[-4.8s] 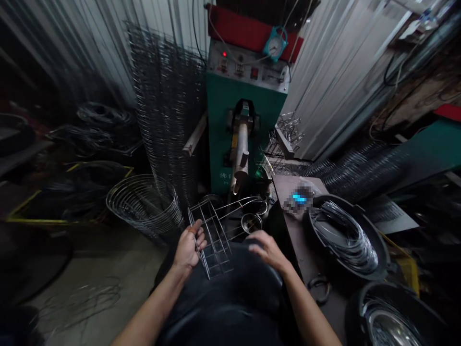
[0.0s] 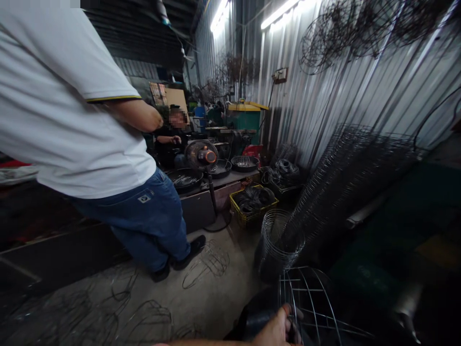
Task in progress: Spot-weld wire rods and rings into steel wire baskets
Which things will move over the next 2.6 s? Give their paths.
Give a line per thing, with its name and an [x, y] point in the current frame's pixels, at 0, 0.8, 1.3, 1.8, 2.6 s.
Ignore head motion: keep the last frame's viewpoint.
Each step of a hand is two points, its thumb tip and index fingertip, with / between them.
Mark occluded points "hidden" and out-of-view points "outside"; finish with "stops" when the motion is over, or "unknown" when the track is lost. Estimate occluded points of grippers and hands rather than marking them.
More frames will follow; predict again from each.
steel wire basket frame: [308, 306] [308, 306] [312, 320] outside outside
left hand: outside/[301, 320] outside/[299, 320] [311, 339]/[299, 312] outside/[322, 334] outside/[314, 335]

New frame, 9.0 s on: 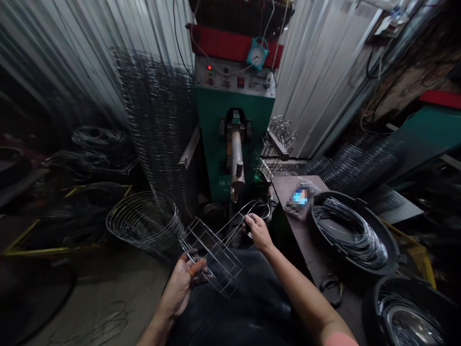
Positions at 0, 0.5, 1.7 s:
steel wire basket frame: [212, 256] [212, 240] [213, 242]
left hand: [205, 261]/[197, 251] [206, 243]/[198, 235] [208, 243]/[199, 237]
right hand: [245, 216]/[246, 223] [242, 206]/[242, 212] [232, 239]/[228, 242]

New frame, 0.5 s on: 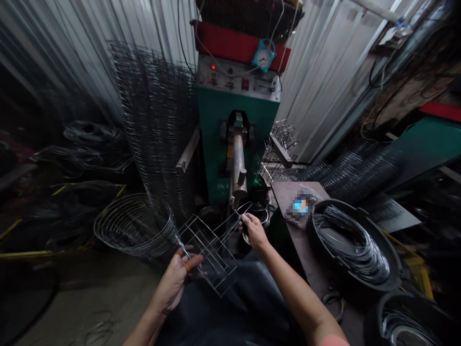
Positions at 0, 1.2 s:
right hand: [242, 215]/[242, 221] [230, 252]/[226, 254]

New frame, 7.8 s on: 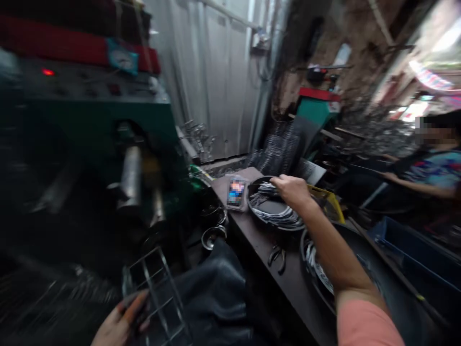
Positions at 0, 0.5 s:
U-shaped wire rod: [265, 192] [182, 218]
right hand: [277, 185]/[273, 186] [184, 216]/[183, 216]

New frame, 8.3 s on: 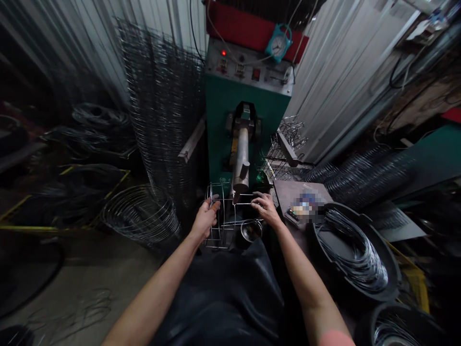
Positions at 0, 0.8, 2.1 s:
steel wire basket frame: [221, 217] [212, 257] [206, 269]
U-shaped wire rod: [254, 196] [263, 202] [294, 282]
left hand: [219, 202]/[217, 196] [194, 236]/[196, 233] [188, 309]/[188, 276]
right hand: [252, 204]/[250, 205] [237, 288]/[234, 269] [306, 245]/[306, 241]

